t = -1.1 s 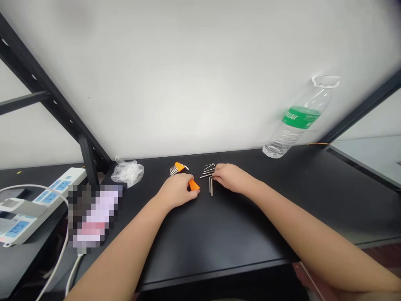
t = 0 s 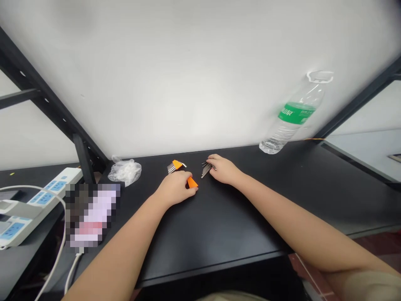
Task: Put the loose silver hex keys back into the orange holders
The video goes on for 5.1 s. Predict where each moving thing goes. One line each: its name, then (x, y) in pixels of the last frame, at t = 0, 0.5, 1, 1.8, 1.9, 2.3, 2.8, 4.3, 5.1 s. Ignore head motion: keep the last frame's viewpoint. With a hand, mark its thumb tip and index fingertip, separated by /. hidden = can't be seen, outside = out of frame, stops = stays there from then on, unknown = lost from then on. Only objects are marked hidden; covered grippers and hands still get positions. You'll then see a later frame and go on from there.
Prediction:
orange hex key holder: (192, 183) (188, 179) (187, 175) (189, 173) (192, 175) (192, 178) (190, 177) (190, 176) (193, 178)
left hand: (195, 188)/(188, 187) (191, 184)/(192, 170) (189, 180)/(190, 168) (192, 179)/(193, 167) (194, 182)/(196, 168) (194, 185)/(199, 170) (193, 183)/(195, 173) (197, 182)/(195, 171) (200, 185)/(198, 182)
right hand: (213, 168)/(206, 162) (212, 173)/(210, 169) (211, 174)/(208, 175) (208, 174)/(207, 174) (205, 176)/(205, 176) (201, 184)/(195, 181) (216, 172)/(215, 174) (207, 175)/(201, 177) (201, 180)/(197, 178)

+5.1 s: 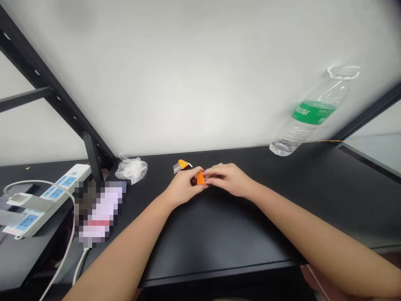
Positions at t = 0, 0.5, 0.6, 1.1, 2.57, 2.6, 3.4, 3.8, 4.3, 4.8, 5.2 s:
silver hex key: hidden hidden hidden hidden hidden hidden hidden (218, 172) (209, 176) stops
left hand: (208, 186)/(205, 182) (205, 185)/(207, 173) (203, 185)/(205, 174) (202, 185)/(204, 174) (203, 186)/(202, 181) (203, 185)/(202, 181) (205, 186)/(206, 174) stops
right hand: (209, 180)/(204, 179) (206, 181)/(208, 189) (204, 180)/(208, 190) (223, 172)/(219, 171) (211, 178)/(208, 181) (211, 178)/(207, 180) (225, 168)/(220, 166) (227, 174)/(227, 176) (217, 178)/(217, 179) (217, 174)/(215, 177) (218, 173)/(216, 176)

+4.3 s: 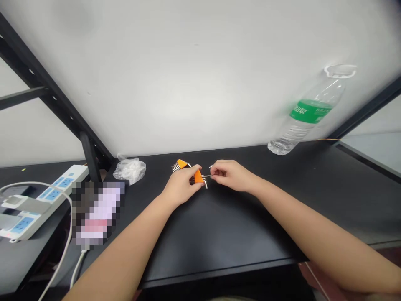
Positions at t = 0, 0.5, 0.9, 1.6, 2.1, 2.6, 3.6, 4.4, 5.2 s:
small silver hex key: hidden hidden hidden hidden hidden (214, 168) (206, 173) hidden hidden
right hand: (216, 177)/(215, 178) (215, 174)/(214, 177) (216, 173)/(214, 176) (216, 174)/(214, 177) (212, 174)/(206, 175) (223, 168)/(220, 169) (215, 173)/(211, 177) (212, 166)/(213, 167) (222, 174)/(222, 175)

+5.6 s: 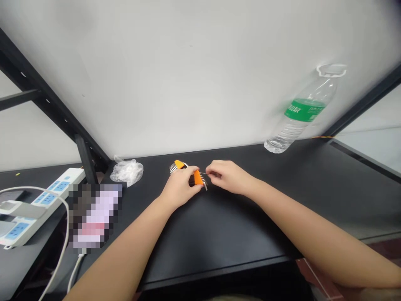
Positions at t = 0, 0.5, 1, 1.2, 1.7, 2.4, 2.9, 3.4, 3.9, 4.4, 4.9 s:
orange hex key holder: (198, 178) (200, 182) (201, 181) (202, 181) (199, 179) (201, 179) (201, 181) (204, 181) (206, 182) (214, 166) (222, 163)
orange hex key holder: (179, 164) (179, 164) (179, 164) (179, 164) (179, 164) (179, 164) (179, 164) (179, 164) (179, 164) (179, 164) (185, 170)
bunch of silver hex keys: (173, 168) (173, 168) (173, 168) (173, 168) (173, 168) (173, 168) (173, 168) (173, 168) (173, 168) (182, 170) (190, 172)
large silver hex key: (206, 186) (207, 189) (210, 189) (210, 188) (208, 187) (208, 187) (208, 190) (212, 190) (215, 191) hidden hidden
left hand: (200, 185)/(200, 171) (201, 188)/(202, 177) (205, 189)/(205, 176) (205, 187)/(206, 177) (203, 187)/(202, 172) (202, 186)/(202, 171) (203, 189)/(204, 175) (206, 188)/(207, 174) (210, 190)/(209, 176) (189, 173)/(181, 156) (187, 175)/(185, 168)
right hand: (213, 176)/(211, 179) (211, 176)/(206, 180) (207, 175)/(208, 175) (203, 174)/(208, 178) (221, 176)/(220, 175) (217, 179)/(215, 181) (219, 178)/(217, 181) (208, 172)/(211, 174) (205, 174)/(207, 180) (215, 170)/(218, 172) (222, 165)/(222, 164)

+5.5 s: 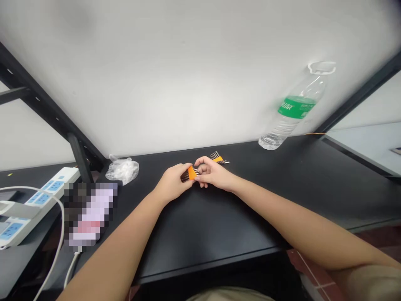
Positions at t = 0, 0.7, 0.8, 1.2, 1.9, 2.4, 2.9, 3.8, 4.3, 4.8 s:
orange hex key holder: (192, 173) (191, 176) (193, 176) (190, 175) (187, 170) (192, 175) (194, 176) (182, 169) stops
bunch of silver hex keys: (196, 172) (199, 174) (199, 175) (198, 173) (201, 177) stops
left hand: (193, 180)/(195, 170) (194, 184)/(194, 171) (195, 184)/(194, 169) (193, 183)/(194, 171) (192, 175)/(195, 175) (190, 176)/(199, 169) (192, 176)/(201, 168) (184, 177)/(185, 165) (185, 178)/(187, 165) (187, 178)/(188, 165)
right hand: (196, 180)/(196, 168) (202, 174)/(203, 171) (202, 173)/(203, 171) (202, 173)/(204, 171) (208, 176)/(211, 174) (207, 183)/(209, 178) (198, 172)/(198, 178) (205, 160)/(208, 166) (214, 171)/(220, 176) (217, 172)/(224, 176)

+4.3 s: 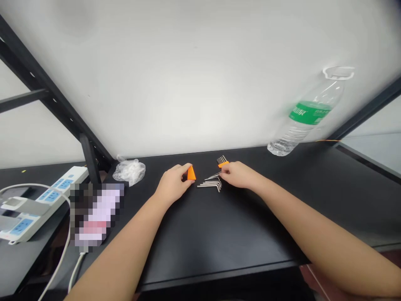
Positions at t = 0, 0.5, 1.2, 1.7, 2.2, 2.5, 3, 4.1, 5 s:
orange hex key holder: (191, 174) (192, 173) (194, 174) (191, 174) (193, 175) (192, 175) (199, 179) (191, 172) (199, 180)
large silver hex key: (208, 186) (208, 186) (208, 186) (206, 186) (205, 187) (206, 177) (206, 183) (197, 179) hidden
left hand: (191, 181)/(194, 167) (194, 181)/(195, 168) (195, 182)/(197, 167) (192, 181)/(196, 170) (192, 182)/(195, 173) (193, 182)/(195, 174) (202, 186)/(199, 182) (192, 179)/(194, 165) (201, 185)/(203, 175)
right hand: (222, 175)/(228, 180) (224, 176)/(231, 181) (218, 182)/(219, 184) (216, 185)/(217, 184) (217, 188)/(216, 190) (217, 177)/(215, 181) (205, 184)/(206, 183) (216, 180)/(215, 182) (204, 180)/(205, 178)

